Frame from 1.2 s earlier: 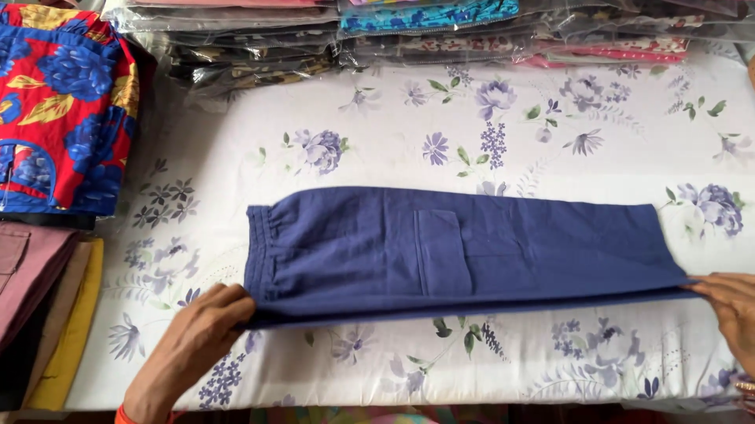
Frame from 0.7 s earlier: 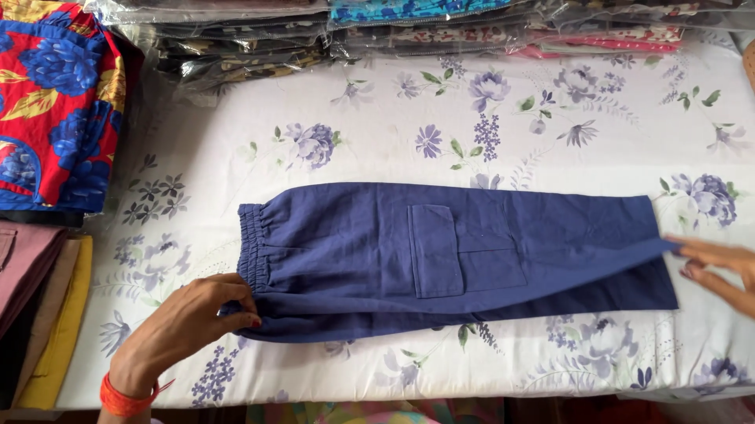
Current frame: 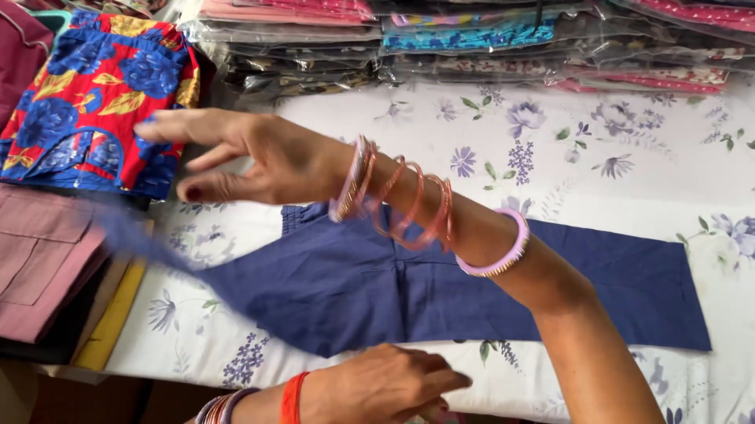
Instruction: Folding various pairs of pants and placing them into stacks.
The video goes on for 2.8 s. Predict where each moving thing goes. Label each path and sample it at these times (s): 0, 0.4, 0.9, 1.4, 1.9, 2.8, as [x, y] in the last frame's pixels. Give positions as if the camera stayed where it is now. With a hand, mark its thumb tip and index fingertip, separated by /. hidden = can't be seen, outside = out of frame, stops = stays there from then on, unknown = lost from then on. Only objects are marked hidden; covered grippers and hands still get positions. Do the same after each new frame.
navy blue cargo pants: [431, 294] [428, 289] [446, 272] [433, 283] [428, 283] [427, 281]
left hand: [432, 408]/[457, 376] [421, 280]/[415, 229] [429, 269]/[432, 219] [375, 220]/[372, 212] [348, 199]/[344, 188] [345, 202]/[351, 187]
right hand: [207, 171]/[172, 132] [434, 289]/[434, 230] [647, 265]/[673, 228] [618, 284]/[632, 243] [635, 273]/[655, 236] [633, 277]/[652, 239]

